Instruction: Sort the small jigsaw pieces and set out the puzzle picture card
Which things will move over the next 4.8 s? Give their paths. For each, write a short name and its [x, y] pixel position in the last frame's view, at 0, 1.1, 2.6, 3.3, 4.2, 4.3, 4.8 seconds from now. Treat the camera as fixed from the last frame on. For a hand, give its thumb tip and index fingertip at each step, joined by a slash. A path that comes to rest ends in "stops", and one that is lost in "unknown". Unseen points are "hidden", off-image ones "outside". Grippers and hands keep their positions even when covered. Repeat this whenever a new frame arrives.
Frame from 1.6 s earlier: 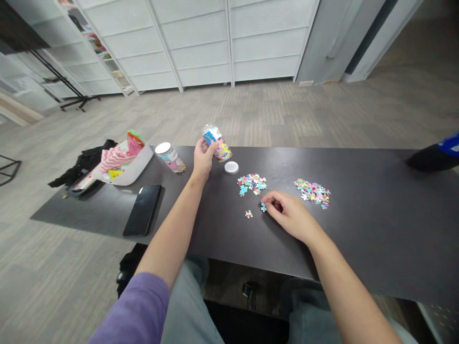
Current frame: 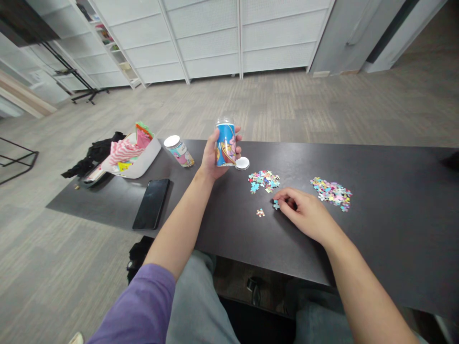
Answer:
clear tube with blue picture insert: [226, 142] [263, 157] hidden [218, 143] stops
light blue jigsaw piece: [276, 204] [277, 204] [276, 204] [281, 211] [284, 212] [287, 211] [280, 212]
cream and pink jigsaw piece: [260, 212] [260, 212] [260, 212] [260, 212] [273, 212] stops
left hand: [214, 119]/[235, 126] [271, 167]/[268, 136] unknown
right hand: [273, 204]/[274, 204] [274, 205]/[273, 205] [277, 207]/[275, 206] [288, 218]/[286, 211] [278, 214]/[287, 211] [280, 212]/[290, 208] [275, 212]/[285, 203]

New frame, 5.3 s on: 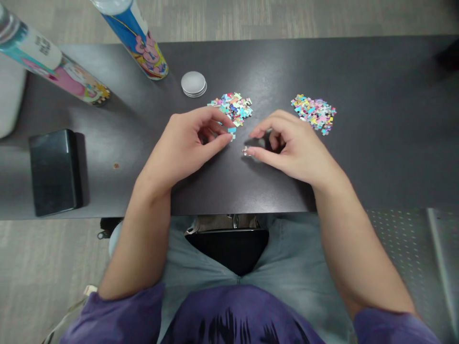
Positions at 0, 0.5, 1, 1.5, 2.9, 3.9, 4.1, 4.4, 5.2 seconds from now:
clear puzzle tube with white label: [56, 65] [56, 65] [56, 65] [56, 65] [56, 65] [76, 64] [71, 65] [90, 66] [129, 56]
round silver screw lid: [3, 23] [3, 23] [3, 23] [3, 23] [3, 23] [36, 31] [17, 16] [28, 7] outside
cartoon puzzle picture card: [59, 70] [59, 70] [59, 70] [59, 70] [59, 70] [80, 69] [72, 67] [91, 69] [130, 58]
light blue jigsaw piece: [232, 133] [232, 144] stops
cream and pink jigsaw piece: [246, 151] [258, 153] stops
turquoise jigsaw piece: hidden hidden [217, 122] [216, 121] [261, 127] [260, 126] [261, 126] [261, 128] [255, 130]
left hand: [232, 140]/[234, 133] [224, 141]/[226, 134] [217, 131]/[215, 124] [222, 129]/[219, 122] [232, 124]/[238, 118] [111, 87]/[74, 60] [109, 84]/[69, 74] [126, 76]/[78, 67] [162, 80]/[112, 48]
right hand: [246, 151]/[251, 142] [257, 156]/[259, 151] [254, 145]/[256, 142] [253, 141]/[256, 140] [254, 132]/[265, 135] [257, 131]/[267, 134] [254, 131]/[266, 135] [259, 134]/[265, 135] [249, 136]/[262, 137]

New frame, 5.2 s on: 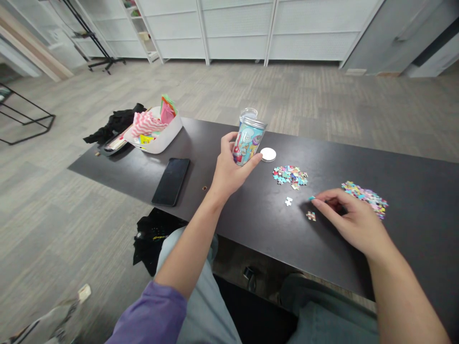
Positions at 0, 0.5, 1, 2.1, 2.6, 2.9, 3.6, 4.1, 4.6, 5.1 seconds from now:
clear puzzle tube with white label: [248, 141] [247, 142] [249, 141] [259, 151] [267, 164] [311, 204] [307, 229] [289, 190] [293, 188] [309, 213]
round silver screw lid: [253, 122] [247, 123] [251, 119] [266, 132] [276, 159] [333, 204] [351, 237] [411, 211] [438, 240] [438, 240]
cartoon puzzle picture card: [248, 142] [248, 144] [249, 143] [257, 155] [263, 166] [308, 204] [304, 228] [289, 190] [293, 187] [309, 213]
turquoise jigsaw piece: [312, 198] [311, 199] [311, 199] [312, 197] [311, 201] [312, 202] [316, 203] [319, 205] stops
left hand: [260, 155]/[240, 136] [261, 157]/[243, 142] [255, 152]/[243, 137] [264, 173]/[254, 140] [271, 182]/[270, 158] [296, 214]/[307, 192] [295, 286]/[310, 231] [291, 219]/[293, 189] [302, 217]/[298, 181] [306, 236]/[316, 202]
right hand: [310, 202]/[312, 203] [306, 201]/[312, 205] [306, 201]/[311, 205] [310, 203]/[310, 197] [313, 199]/[311, 200] [318, 204]/[323, 185] [318, 235]/[312, 212] [391, 215]/[382, 194] [400, 213]/[414, 211] [311, 212]/[332, 214]

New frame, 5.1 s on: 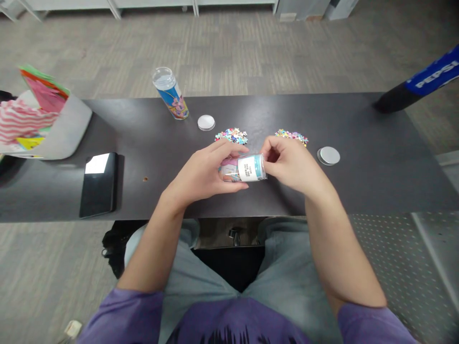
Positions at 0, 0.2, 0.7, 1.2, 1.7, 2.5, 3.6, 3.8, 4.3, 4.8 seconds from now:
clear puzzle tube with white label: [244, 168] [244, 167] [239, 165] [227, 159] [208, 145] [138, 122] stops
cartoon puzzle picture card: [245, 168] [246, 168] [246, 163] [270, 150] [293, 132] [277, 124] [181, 128] [174, 139] [192, 177] [193, 174]
left hand: [248, 189]/[250, 156] [245, 185]/[245, 160] [241, 180]/[240, 157] [234, 175]/[234, 151] [216, 162]/[209, 135] [165, 127]/[118, 113] [164, 115]/[181, 96] [170, 141]/[186, 125] [218, 199]/[198, 152] [196, 171]/[183, 167]
right hand: [249, 167]/[264, 162] [256, 163]/[265, 163] [260, 160]/[265, 160] [272, 146]/[293, 143] [284, 141]/[303, 131] [270, 135]/[287, 136] [228, 166]/[236, 155] [222, 151]/[234, 145] [198, 156]/[208, 137] [207, 156]/[213, 160]

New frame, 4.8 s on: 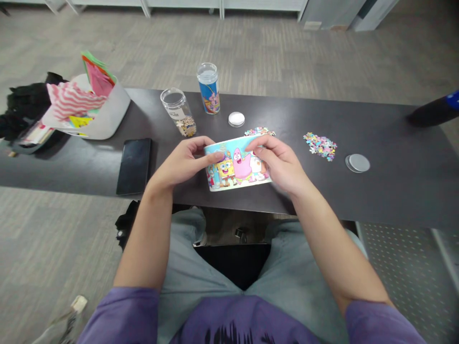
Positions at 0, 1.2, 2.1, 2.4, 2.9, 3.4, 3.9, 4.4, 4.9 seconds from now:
round silver screw lid: [358, 162] [358, 162] [358, 162] [358, 162] [358, 162] [358, 162] [357, 163] [326, 147] [206, 143]
cartoon puzzle picture card: [237, 163] [223, 163] [224, 159] [228, 156] [227, 149] [225, 161] [217, 160] stops
left hand: [236, 161]/[217, 158] [233, 167]/[225, 165] [226, 163]/[216, 161] [227, 160]/[218, 159] [259, 170]/[247, 168] [223, 163]/[215, 160] [234, 179]/[232, 166] [251, 191]/[237, 163] [253, 193]/[237, 165]
right hand: [245, 149]/[248, 154] [301, 144]/[300, 135] [289, 166]/[291, 167] [280, 171]/[283, 171] [283, 166]/[286, 168] [265, 167]/[262, 164] [345, 166]/[352, 160] [319, 154]/[332, 143] [220, 152]/[216, 139]

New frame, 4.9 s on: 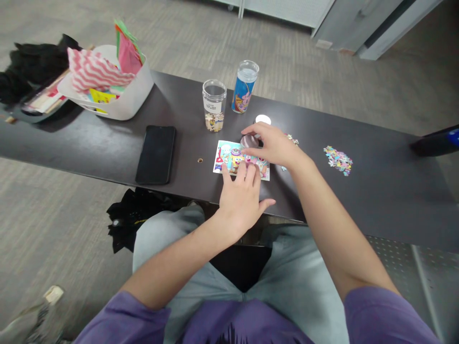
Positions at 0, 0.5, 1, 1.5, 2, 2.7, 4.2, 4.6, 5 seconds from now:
clear tube with blue picture insert: [245, 88] [245, 88] [245, 88] [245, 88] [255, 94] [233, 122] [225, 119] stops
round silver screw lid: [250, 142] [250, 133] stops
left hand: [272, 197]/[257, 167] [273, 194]/[259, 169] [273, 193]/[257, 165] [271, 194]/[256, 167] [273, 195]/[259, 169] [275, 196]/[258, 169] [280, 197]/[262, 166] [300, 202]/[282, 194] [320, 229]/[305, 225]
right hand: [242, 152]/[239, 138] [215, 130]/[223, 95] [257, 132]/[261, 125] [244, 124]/[248, 110] [241, 94]/[252, 86] [223, 136]/[233, 113] [265, 132]/[268, 117] [278, 132]/[279, 125] [317, 158]/[317, 155]

